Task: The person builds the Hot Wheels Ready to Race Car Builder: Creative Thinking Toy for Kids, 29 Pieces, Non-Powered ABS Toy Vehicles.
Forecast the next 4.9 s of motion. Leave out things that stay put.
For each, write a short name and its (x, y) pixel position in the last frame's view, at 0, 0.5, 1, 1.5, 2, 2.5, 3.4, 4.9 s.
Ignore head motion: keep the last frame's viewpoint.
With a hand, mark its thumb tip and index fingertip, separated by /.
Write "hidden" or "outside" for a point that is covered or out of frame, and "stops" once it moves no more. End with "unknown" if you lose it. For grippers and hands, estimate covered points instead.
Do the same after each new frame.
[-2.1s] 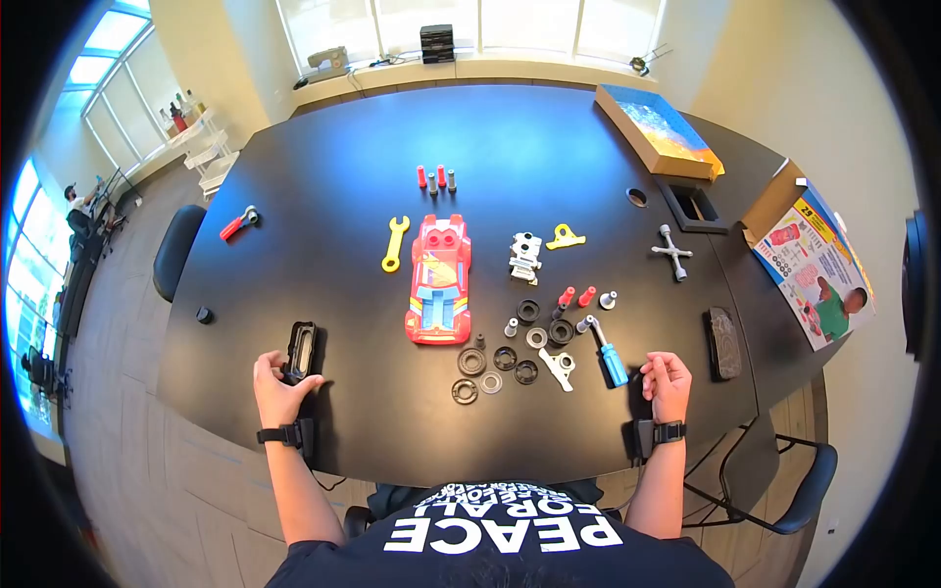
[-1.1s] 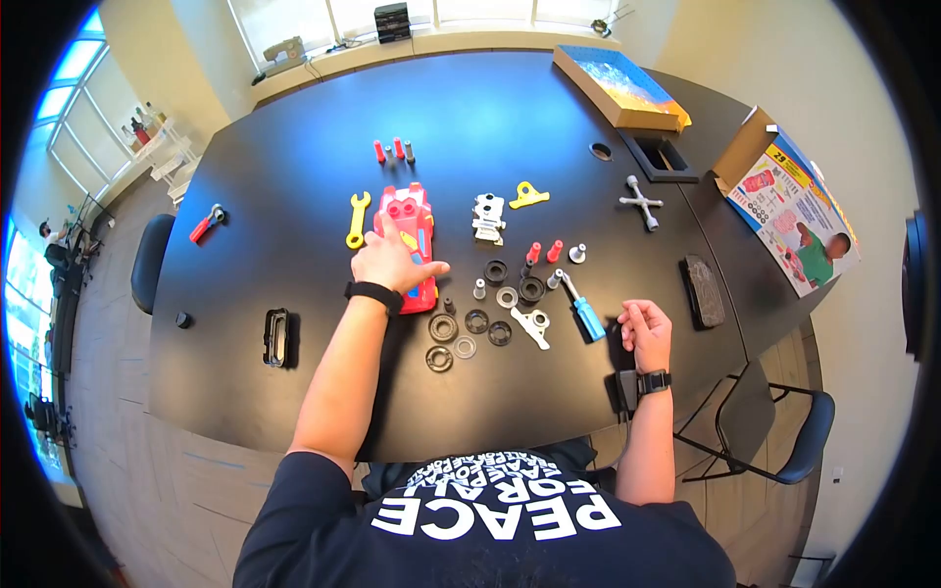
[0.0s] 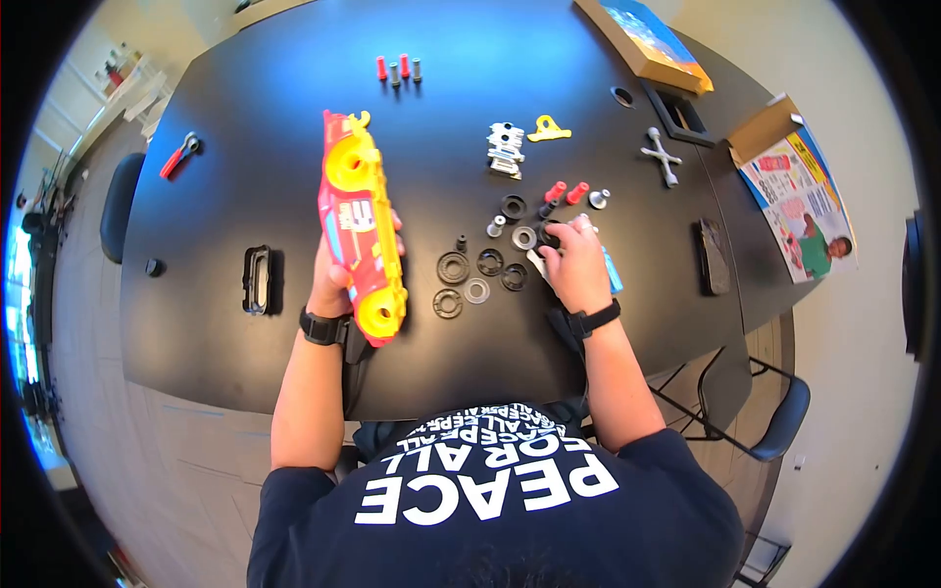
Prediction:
red toy car body: (360, 228) (447, 272) (467, 293) (464, 288) (413, 259) (406, 249) (402, 231) (375, 237)
large black tire: (548, 235) (557, 238) (505, 264) (504, 249) (418, 197) (408, 188) (399, 171) (351, 165)
small black tire: (513, 207) (513, 207) (513, 207) (513, 207) (513, 207) (512, 207) (469, 294) (416, 317)
left hand: (334, 268)/(377, 194) (425, 333)/(428, 200) (457, 346)/(454, 215) (453, 339)/(450, 214) (389, 318)/(432, 218) (391, 304)/(399, 196) (405, 266)/(370, 185) (347, 275)/(380, 196)
right hand: (541, 246)/(550, 229) (535, 263)/(559, 230) (513, 291)/(505, 248) (505, 279)/(502, 233) (543, 226)/(543, 197) (521, 228)/(518, 209) (480, 311)/(488, 277) (473, 318)/(468, 283)

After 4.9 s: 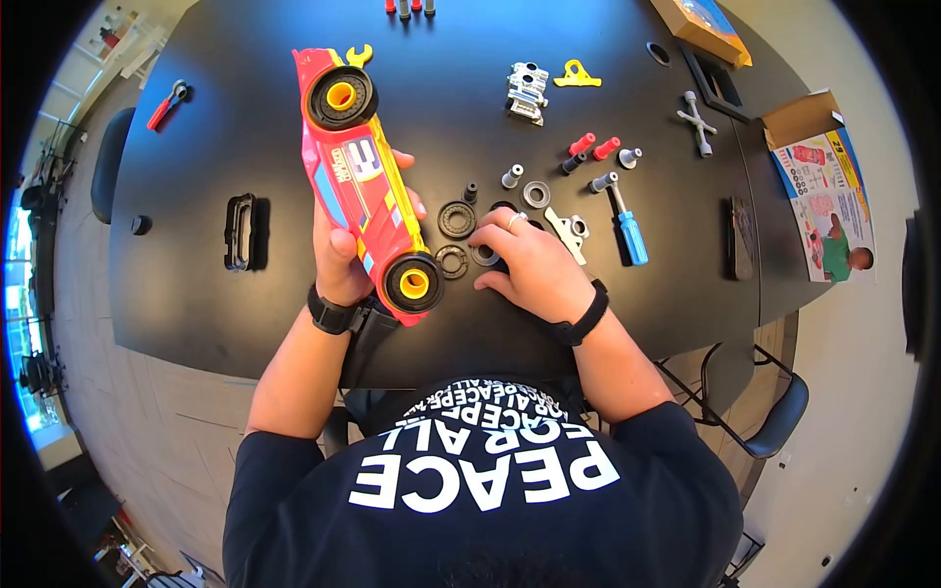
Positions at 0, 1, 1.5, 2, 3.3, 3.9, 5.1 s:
red toy car body: (366, 184) (378, 179) (383, 176) (388, 177) (372, 171) stops
large black tire: (341, 98) (355, 99) (373, 99) (383, 100) (359, 95) (370, 96) (378, 98)
small black tire: (413, 282) (442, 272) (441, 272) (443, 277) (433, 264) (440, 264) (449, 261)
gray wheel rim: (485, 251) (510, 242) (456, 277) (450, 278) (436, 265) (442, 265) (453, 262)
gray toy bolt: (512, 176) (512, 176) (512, 176) (512, 176) (512, 176) (501, 264) (457, 267)
blue toy screwdriver: (628, 229) (628, 229) (628, 229) (628, 229) (628, 229) (628, 229) (660, 242)
left hand: (327, 234)/(376, 135) (366, 229)/(366, 131) (380, 222)/(357, 124) (386, 220)/(356, 123) (357, 214)/(356, 126) (369, 215)/(352, 125) (396, 217)/(330, 116)
right hand: (480, 279)/(477, 240) (514, 232)/(500, 208) (455, 268)/(441, 245) (448, 283)/(430, 252) (525, 195)/(520, 175) (519, 275)/(493, 249) (663, 258)/(685, 239)

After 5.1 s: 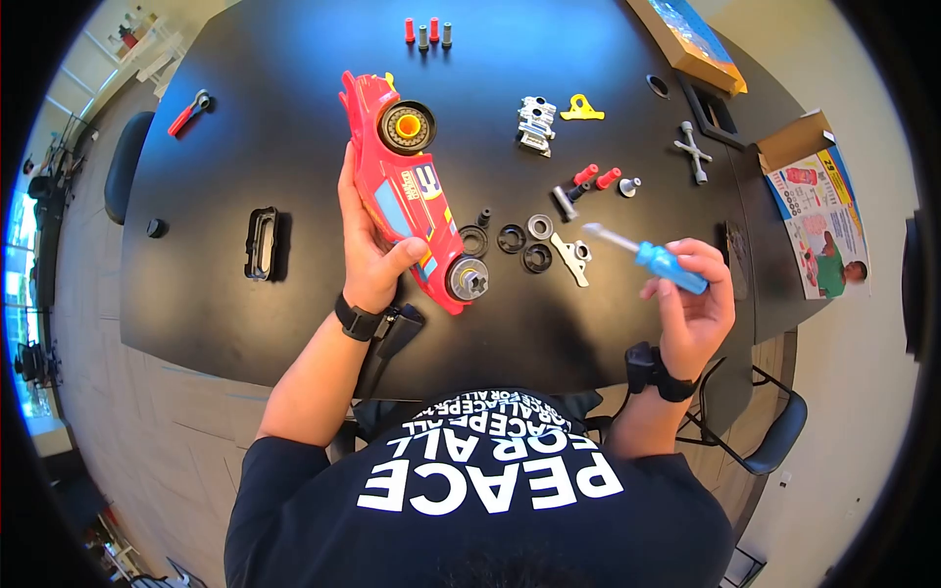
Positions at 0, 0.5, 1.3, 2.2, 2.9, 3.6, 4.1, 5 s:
red toy car body: (406, 191) (407, 191) (410, 185) (412, 186) (413, 187) (415, 187) (415, 188) (403, 228)
large black tire: (407, 126) (426, 127) (456, 139) (459, 140) (464, 143) (466, 145) (457, 139) (405, 159)
small black tire: (466, 278) (467, 281) (470, 279) (468, 279) (469, 280) (470, 282) (468, 285) (447, 338)
gray wheel rim: (469, 279) (471, 282) (474, 279) (472, 279) (472, 280) (475, 282) (473, 286) (449, 345)
gray toy bolt: (473, 282) (477, 284) (480, 281) (477, 279) (476, 282) (477, 283) (476, 288) (449, 350)
blue toy screwdriver: (654, 260) (573, 303) (551, 298) (548, 299) (543, 305) (535, 316) (554, 332) hidden
left hand: (422, 234)/(360, 139) (437, 235)/(355, 139) (461, 245)/(350, 138) (462, 244)/(348, 139) (464, 248)/(352, 139) (465, 251)/(356, 139) (456, 247)/(358, 138) (376, 303)/(412, 164)
right hand: (658, 275)/(677, 257) (589, 316)/(595, 310) (547, 306)/(570, 264) (548, 308)/(562, 259) (540, 306)/(555, 254) (527, 330)/(535, 280) (568, 278)/(554, 278) (524, 276)/(537, 255)

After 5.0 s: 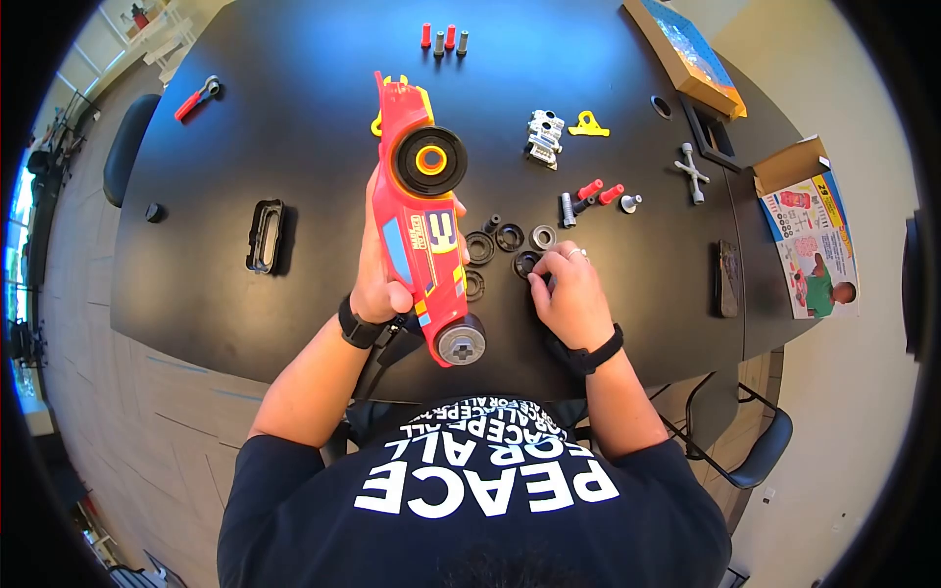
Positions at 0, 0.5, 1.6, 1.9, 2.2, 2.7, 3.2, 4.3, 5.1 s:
red toy car body: (422, 228) (429, 229) (452, 236) (452, 235) (454, 236) (455, 234) (452, 237) (515, 393) (490, 325)
large black tire: (429, 160) (437, 165) (477, 193) (474, 194) (477, 197) (482, 199) (479, 196) (575, 382) (528, 343)
small black tire: (460, 338) (463, 341) (475, 351) (476, 350) (477, 350) (478, 349) (475, 351) (450, 451) (410, 373)
gray wheel rim: (462, 345) (465, 347) (475, 355) (476, 356) (477, 356) (478, 355) (475, 357) (449, 454) (410, 375)
gray toy bolt: (463, 350) (466, 351) (477, 358) (479, 359) (480, 359) (481, 358) (477, 360) (447, 458) (407, 376)
blue toy screwdriver: hidden hidden (598, 243) (597, 219) (574, 218) (573, 226) hidden (625, 387) (574, 361)
black wheel rim: (528, 265) (530, 277) (537, 206) (511, 199) (490, 200) (488, 199) (482, 198) (577, 384) (527, 346)
left hand: (396, 299)/(431, 167) (405, 304)/(407, 148) (445, 319)/(415, 139) (450, 324)/(414, 138) (446, 321)/(423, 142) (451, 322)/(423, 142) (448, 323)/(418, 141) (514, 407)/(550, 335) (428, 357)/(476, 307)
right hand: (526, 284)/(540, 265) (523, 280)/(535, 254) (537, 207)/(541, 171) (526, 188)/(528, 157) (510, 190)/(505, 159) (497, 207)/(490, 156) (486, 218)/(472, 160) (570, 414)/(589, 366) (515, 367)/(551, 337)

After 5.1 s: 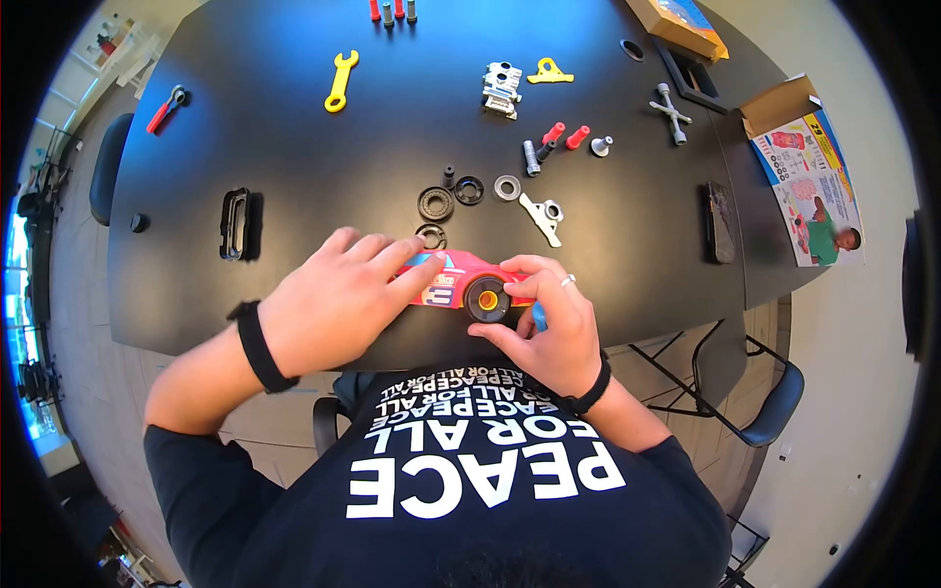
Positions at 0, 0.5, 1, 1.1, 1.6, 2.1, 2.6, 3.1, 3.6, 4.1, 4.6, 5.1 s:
red toy car body: (445, 282) (425, 287) (425, 291) (422, 295) (408, 300) (403, 300) (404, 298) (401, 297) stops
large black tire: (488, 298) (480, 303) (475, 305) (472, 311) (456, 317) (450, 315) (451, 314) (453, 311) stops
small black tire: (364, 338) (338, 287) (333, 294) (330, 298) (317, 307) (312, 304) (312, 304) stops
gray wheel rim: (364, 340) (338, 288) (333, 295) (330, 301) (317, 309) (312, 306) (312, 305) (313, 305) stops
gray toy bolt: (362, 342) (335, 288) (331, 297) (327, 302) (316, 310) (309, 307) (310, 307) stops
blue toy screwdriver: (540, 315) (540, 321) (571, 298) (593, 270) (594, 231) (593, 198) (574, 196) (557, 194) (563, 201) (572, 211) (516, 299) (508, 302)
black wheel rim: (488, 301) (480, 306) (475, 308) (472, 313) (457, 320) (450, 318) (451, 317) (453, 314) stops
black toy bolt: (545, 150) (545, 150) (545, 150) (545, 150) (545, 150) (545, 150) (545, 150) (545, 150) (547, 150) (536, 185) (463, 297) (454, 309)
gray toy bolt: (531, 157) (531, 157) (531, 157) (531, 157) (531, 157) (531, 157) (531, 157) (529, 176) (534, 194) stops
left hand: (388, 321)/(430, 265) (465, 324)/(465, 276) (466, 326)/(460, 279) (462, 330)/(456, 286) (449, 333)/(436, 291) (446, 331)/(432, 291) (447, 329)/(433, 289) (446, 325)/(433, 284) (448, 322)/(434, 283) (449, 320)/(433, 280) (450, 320)/(434, 278) (466, 339)/(437, 273)
right hand: (476, 325)/(510, 289) (481, 324)/(499, 290) (514, 298)/(522, 259) (546, 263)/(554, 233) (466, 211)/(463, 171) (563, 185)/(559, 169) (532, 189)/(531, 167) (534, 201)/(531, 184) (553, 173)/(541, 155) (524, 211)/(524, 185) (468, 307)/(456, 284) (503, 302)/(493, 276)

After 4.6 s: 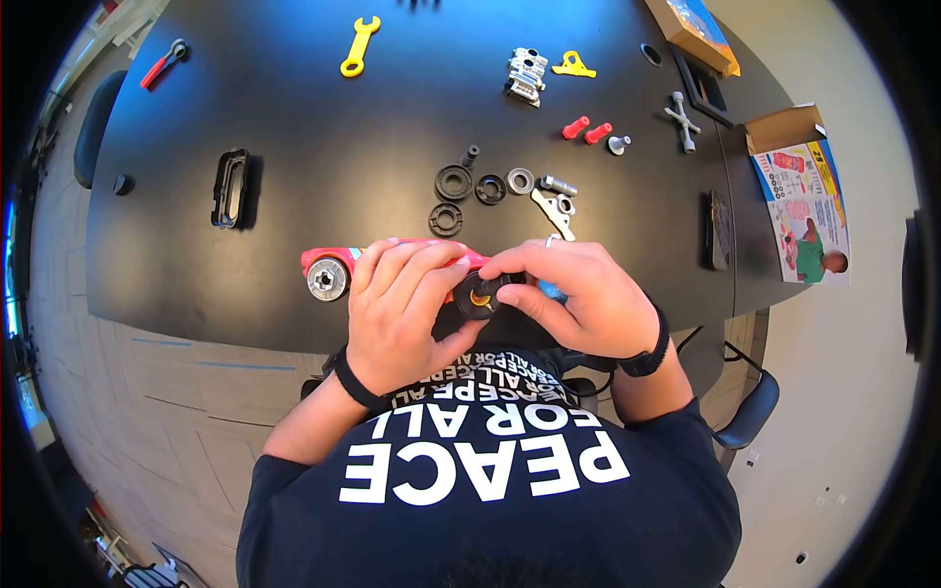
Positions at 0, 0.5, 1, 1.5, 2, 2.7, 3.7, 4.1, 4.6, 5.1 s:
red toy car body: (422, 273) (423, 275) (398, 266) (405, 267) (408, 264) (408, 265) (402, 264) (433, 294) (368, 298) (402, 309)
large black tire: (478, 294) (479, 291) hidden hidden hidden hidden hidden (440, 319) hidden hidden
small black tire: (328, 276) (326, 273) (329, 276) (330, 277) (332, 274) (333, 273) (320, 267) (303, 298) hidden hidden
gray wheel rim: (328, 278) (326, 275) (329, 278) (330, 279) (332, 276) (333, 275) (320, 269) (300, 300) hidden hidden
gray toy bolt: (325, 279) (323, 276) (326, 278) (327, 279) (329, 276) (330, 275) (317, 269) (295, 299) hidden hidden
blue toy screwdriver: (551, 290) (571, 294) (540, 326) (541, 329) (513, 329) (555, 337) (643, 255) (563, 237) (491, 216) (525, 222)
large black tire: (453, 182) (453, 182) (453, 182) (453, 182) (453, 182) (453, 182) (453, 182) (453, 182) (465, 197) (489, 195)
left hand: (469, 306)/(463, 261) (489, 327)/(470, 256) (494, 306)/(483, 272) (481, 324)/(505, 283) (479, 318)/(508, 241) (490, 308)/(520, 229) (490, 340)/(527, 261) (445, 308)/(462, 259) (329, 348)/(264, 278) (372, 367)/(337, 279)
right hand: (500, 294)/(490, 270) (562, 294)/(561, 266) (485, 341)/(484, 316) (508, 365)/(479, 304) (495, 368)/(475, 300) (499, 359)/(475, 309) (652, 271)/(679, 199) (540, 229)/(539, 201) (480, 217)/(472, 196) (496, 219)/(496, 198)

